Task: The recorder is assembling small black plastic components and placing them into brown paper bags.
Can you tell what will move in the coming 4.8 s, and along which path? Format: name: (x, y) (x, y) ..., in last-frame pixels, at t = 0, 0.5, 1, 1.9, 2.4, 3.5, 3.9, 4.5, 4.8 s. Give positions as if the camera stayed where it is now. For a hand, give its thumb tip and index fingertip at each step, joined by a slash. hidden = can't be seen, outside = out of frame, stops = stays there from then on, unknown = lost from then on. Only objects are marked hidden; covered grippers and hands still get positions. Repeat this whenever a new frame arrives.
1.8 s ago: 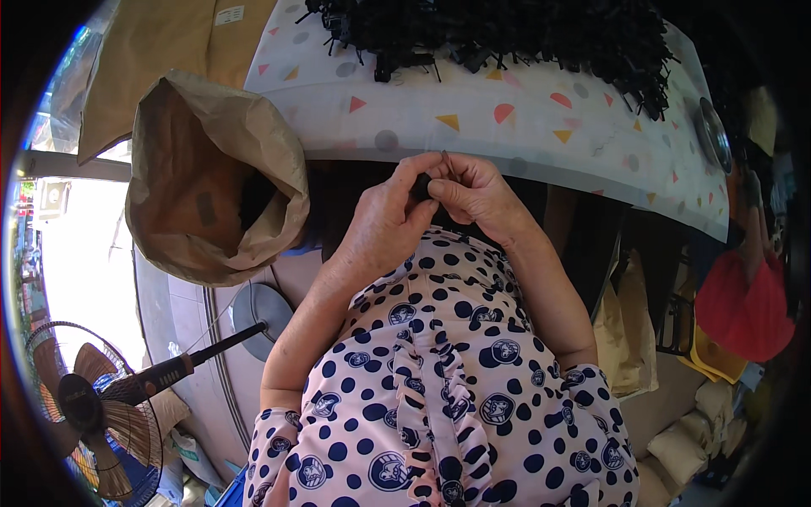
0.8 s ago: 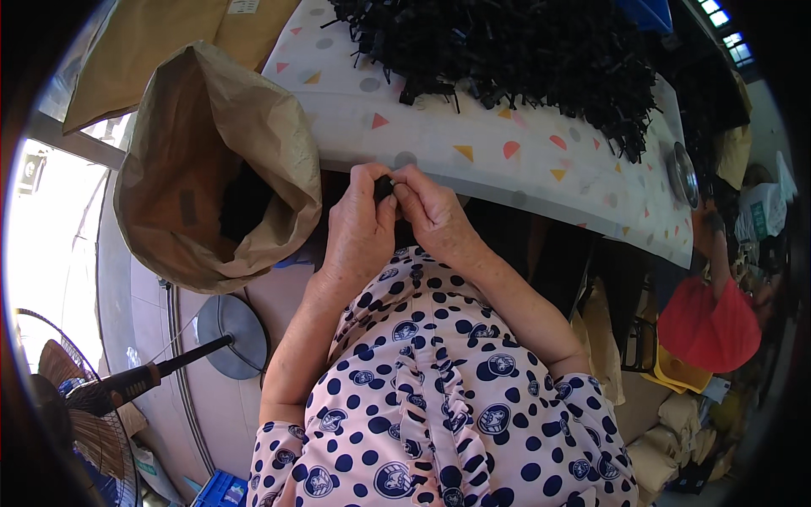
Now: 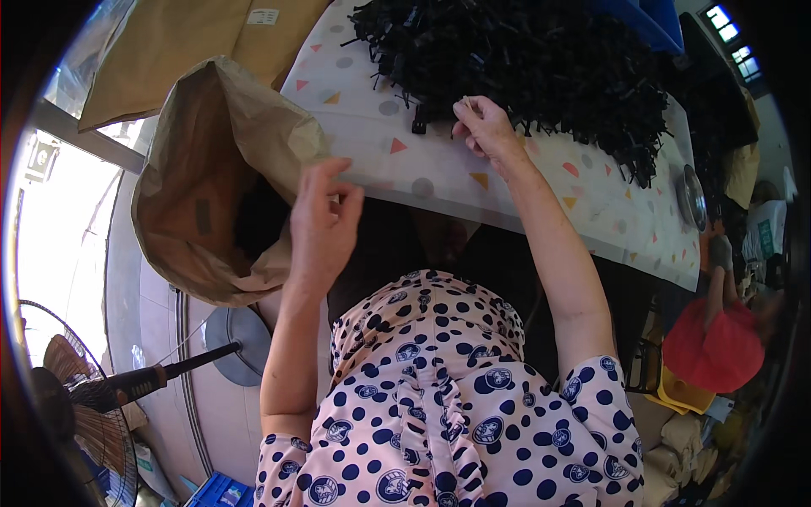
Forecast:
small black plastic component: hidden hidden hidden (459, 141) (446, 215) (432, 229) (438, 225) (455, 216) (472, 242)
small metal trimming blade: (468, 105) (447, 99) (485, 95) (491, 154) (470, 213) (443, 228) (455, 226) (475, 223) (496, 224)
left hand: (354, 190)/(345, 164) (422, 225)/(423, 199) (442, 150)/(429, 94) (448, 180)/(452, 121) (436, 227)/(449, 185) (435, 244)/(438, 218) (438, 237)/(443, 213) (451, 213)/(461, 189) (469, 238)/(486, 218)
right hand: (454, 108)/(455, 116) (446, 108)/(452, 104) (472, 96)/(469, 96) (479, 154)/(473, 146) (452, 226)/(449, 211) (447, 235)/(438, 235) (448, 230)/(440, 227) (486, 225)/(477, 219) (486, 238)/(471, 233)

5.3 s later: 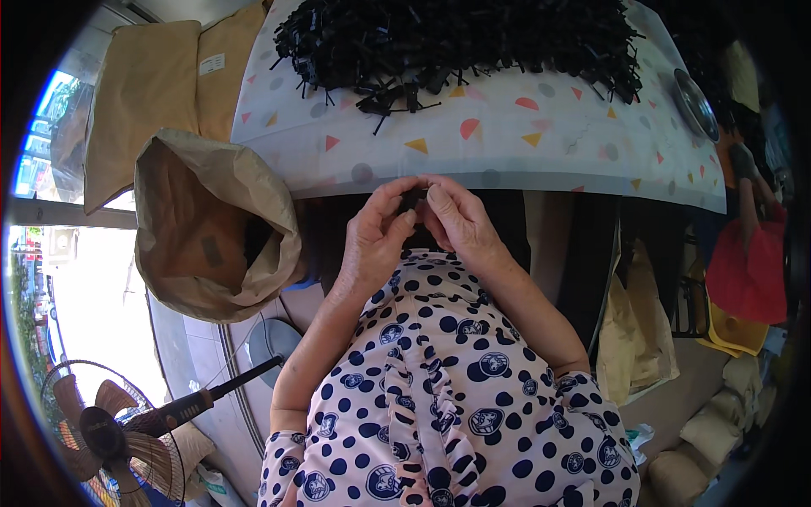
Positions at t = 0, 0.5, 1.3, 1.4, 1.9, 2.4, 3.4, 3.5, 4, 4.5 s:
small black plastic component: hidden hidden hidden (435, 95) (401, 175) (405, 202) (404, 211) (379, 199) (415, 221) (419, 223)
small metal trimming blade: (424, 192) (414, 196) hidden hidden hidden hidden hidden (428, 197) (448, 195) (441, 200)
left hand: (413, 216)/(417, 181) (409, 210)/(409, 179) (213, 234)/(192, 218) (243, 221)/(223, 201) (409, 191)/(407, 156) (418, 217)/(410, 187) (413, 216)/(403, 199) (396, 205)/(390, 191) (406, 216)/(421, 194) (424, 239)/(432, 203)
right hand: (430, 196)/(413, 194) (419, 196)/(401, 188) (446, 111)/(445, 98) (451, 105)/(450, 95) (427, 200)/(415, 184) (438, 224)/(435, 213) (421, 211)/(417, 206) (425, 206)/(418, 202) (430, 207)/(426, 203) (426, 219)/(415, 208)

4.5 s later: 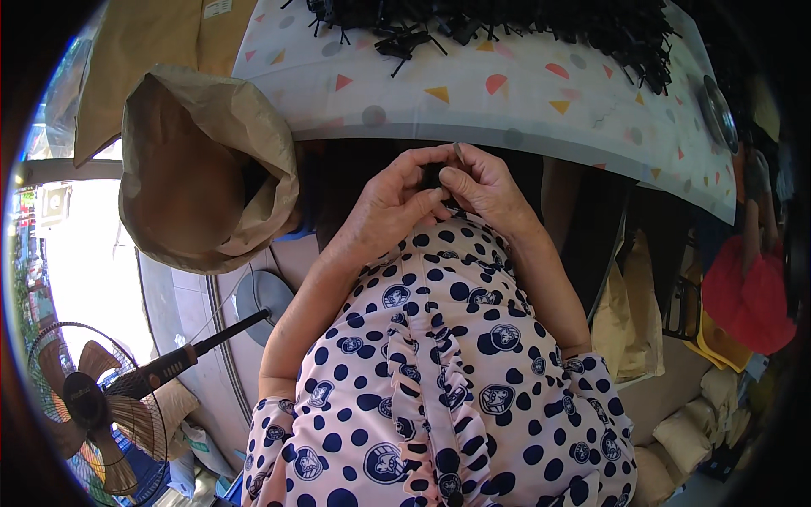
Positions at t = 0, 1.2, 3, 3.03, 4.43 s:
small black plastic component: (432, 176) (406, 159) hidden hidden hidden
small black plastic component: hidden hidden (430, 147) (429, 147) (426, 170)
left hand: (437, 194)/(449, 156) (401, 173)/(403, 138) (439, 166)/(437, 133) (438, 166)/(435, 134) (422, 163)/(441, 135)
right hand: (440, 172)/(428, 160) (409, 161)/(398, 148) (454, 139)/(445, 150) (454, 141)/(443, 152) (437, 163)/(424, 145)

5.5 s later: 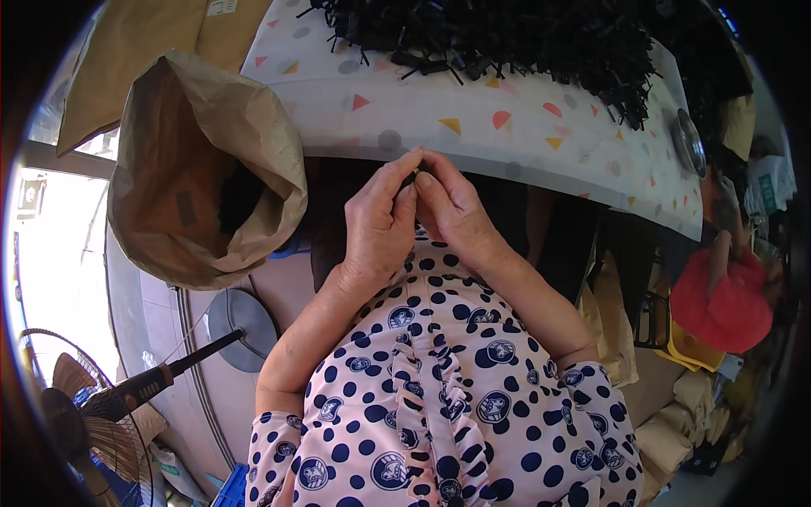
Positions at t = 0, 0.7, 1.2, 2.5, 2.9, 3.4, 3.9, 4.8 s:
small black plastic component: hidden hidden (438, 128) (409, 181) (415, 179) (406, 157) (439, 187) (406, 175)
small metal trimming blade: hidden hidden (474, 124) (419, 180) (440, 175) (469, 168) (465, 172) (411, 172)
left hand: (410, 187)/(419, 153) (298, 143)/(275, 102) (441, 150)/(441, 101) (415, 194)/(415, 168) (415, 188)/(416, 164) (406, 151)/(409, 131) (442, 201)/(452, 171) (406, 187)/(411, 154)
right hand: (421, 173)/(404, 159) (467, 77)/(473, 74) (454, 131)/(456, 132) (423, 183)/(418, 190) (425, 179)/(417, 181) (451, 171)/(438, 170) (446, 187)/(440, 183) (414, 172)/(399, 162)

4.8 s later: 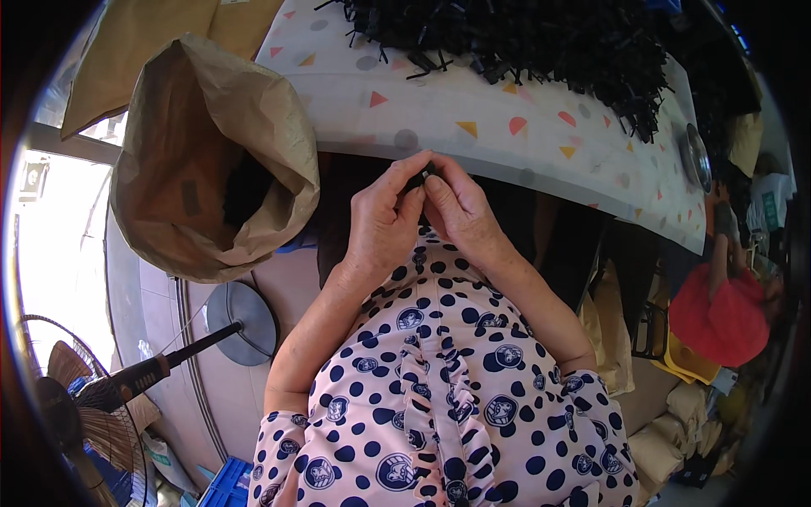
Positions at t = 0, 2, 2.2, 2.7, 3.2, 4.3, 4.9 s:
small black plastic component: hidden (422, 143) (430, 155) (431, 174) (411, 153) (419, 185) (257, 160)
small metal trimming blade: (426, 174) hidden hidden (437, 170) (472, 161) (431, 187) (462, 132)
left hand: (420, 189)/(426, 156) (421, 150)/(419, 125) (435, 172)/(428, 140) (428, 184)/(437, 154) (412, 163)/(405, 131) (429, 199)/(428, 175) (274, 166)/(258, 144)
right hand: (429, 174)/(414, 163) (445, 171)/(439, 162) (460, 169)/(444, 155) (437, 174)/(426, 158) (454, 168)/(445, 159) (438, 191)/(430, 194) (491, 103)/(488, 85)

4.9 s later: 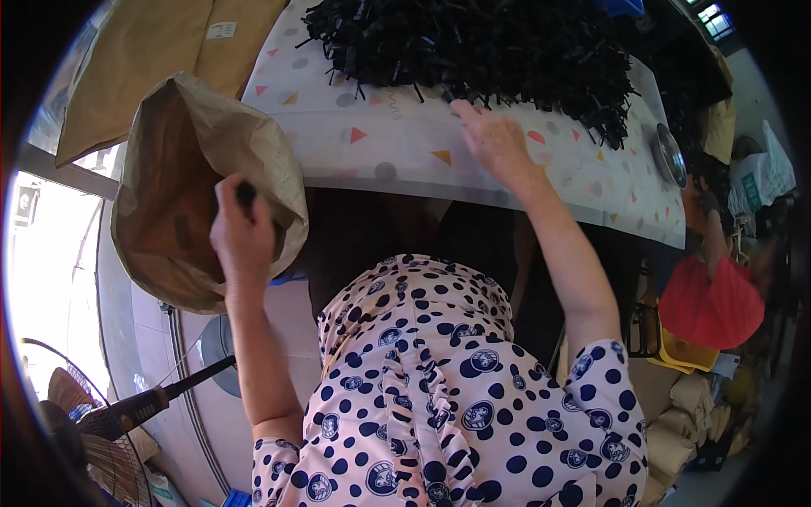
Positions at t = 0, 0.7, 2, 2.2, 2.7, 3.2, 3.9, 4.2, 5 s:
small black plastic component: hidden (446, 120) (412, 158) (402, 157) (427, 170) (430, 176) (373, 165) (211, 191) hidden
small black plastic component: hidden hidden hidden hidden hidden hidden hidden (459, 94) (460, 153)
small metal trimming blade: (433, 160) (461, 104) (421, 150) (430, 150) (456, 151) (443, 164) hidden hidden (478, 132)
left hand: (262, 201)/(247, 181) (450, 152)/(437, 101) (408, 168)/(419, 138) (399, 169)/(403, 139) (422, 174)/(428, 144) (434, 194)/(438, 159) (375, 175)/(368, 149) (218, 194)/(210, 174) (466, 182)/(452, 124)
right hand: (460, 130)/(456, 113) (448, 114)/(452, 124) (417, 148)/(403, 148) (419, 161)/(408, 160) (444, 159)/(435, 165) (444, 175)/(437, 185) (391, 163)/(385, 167) (471, 95)/(474, 83) (464, 133)/(459, 139)

